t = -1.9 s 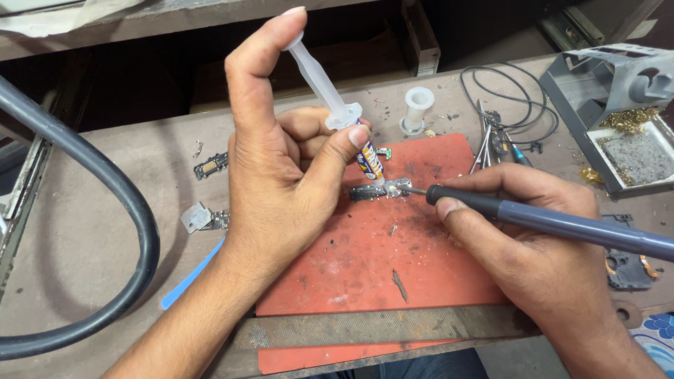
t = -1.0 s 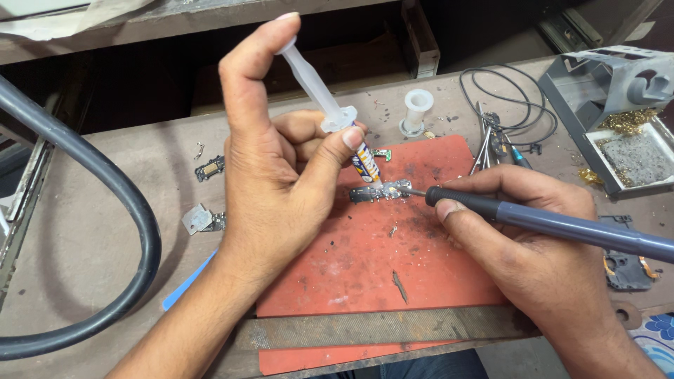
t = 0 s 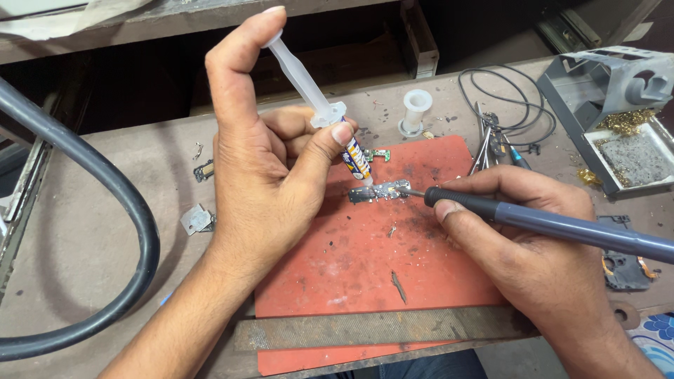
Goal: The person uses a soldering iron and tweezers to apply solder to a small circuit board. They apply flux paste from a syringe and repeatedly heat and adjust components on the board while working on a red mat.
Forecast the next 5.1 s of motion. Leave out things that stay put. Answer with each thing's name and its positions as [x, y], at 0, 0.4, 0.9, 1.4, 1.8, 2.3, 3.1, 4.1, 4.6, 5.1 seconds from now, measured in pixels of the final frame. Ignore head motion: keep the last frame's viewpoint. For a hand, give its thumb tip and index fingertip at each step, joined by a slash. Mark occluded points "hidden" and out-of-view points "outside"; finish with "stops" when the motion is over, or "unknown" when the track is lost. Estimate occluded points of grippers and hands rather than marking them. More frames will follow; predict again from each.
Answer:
flux paste syringe: [330, 116] [332, 118] [330, 120] [330, 119] [297, 88] [263, 66] [270, 95] [274, 156] stops
blue-grey soldering iron: [542, 221] [543, 221] [542, 221] [543, 221] [544, 221] [545, 222] [549, 224] [642, 172] [639, 179] [549, 215]
black metal tweezers: [480, 151] [480, 151] [480, 151] [480, 151] [480, 151] [480, 151] [480, 151] [471, 133] [466, 124] [337, 118]
left hand: [339, 124]/[266, 14] [345, 124]/[276, 20] [342, 127]/[273, 24] [343, 123]/[270, 18] [318, 85]/outside [280, 68]/outside [286, 108]/[269, 76] [484, 189]/[463, 180] [457, 155]/[432, 158] [347, 148]/[356, 130]
right hand: [445, 210]/[443, 195] [444, 211]/[442, 196] [445, 211]/[443, 196] [443, 211]/[441, 196] [445, 210]/[443, 195] [446, 210]/[442, 195] [445, 210]/[441, 195] [612, 152]/[626, 127] [607, 153]/[613, 125] [458, 201]/[455, 185]

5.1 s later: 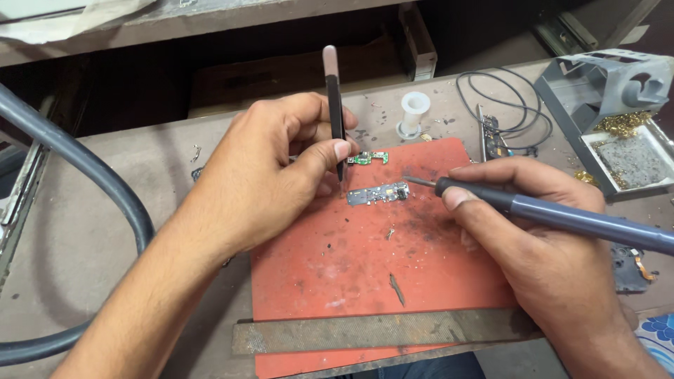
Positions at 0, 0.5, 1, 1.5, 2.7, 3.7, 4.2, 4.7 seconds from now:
blue-grey soldering iron: [546, 213] [533, 216] [532, 217] [531, 217] [525, 229] stops
black metal tweezers: [336, 116] [342, 136] [335, 136] [341, 147] [354, 151] [358, 150] stops
left hand: [345, 146]/[355, 128] [358, 174]/[363, 157] [357, 171]/[358, 158] [361, 180]/[363, 166] [365, 183]/[364, 171] stops
right hand: [455, 199]/[453, 183] [441, 207]/[437, 189] [442, 207]/[441, 191] [438, 207]/[436, 189] [426, 221]/[423, 200] stops

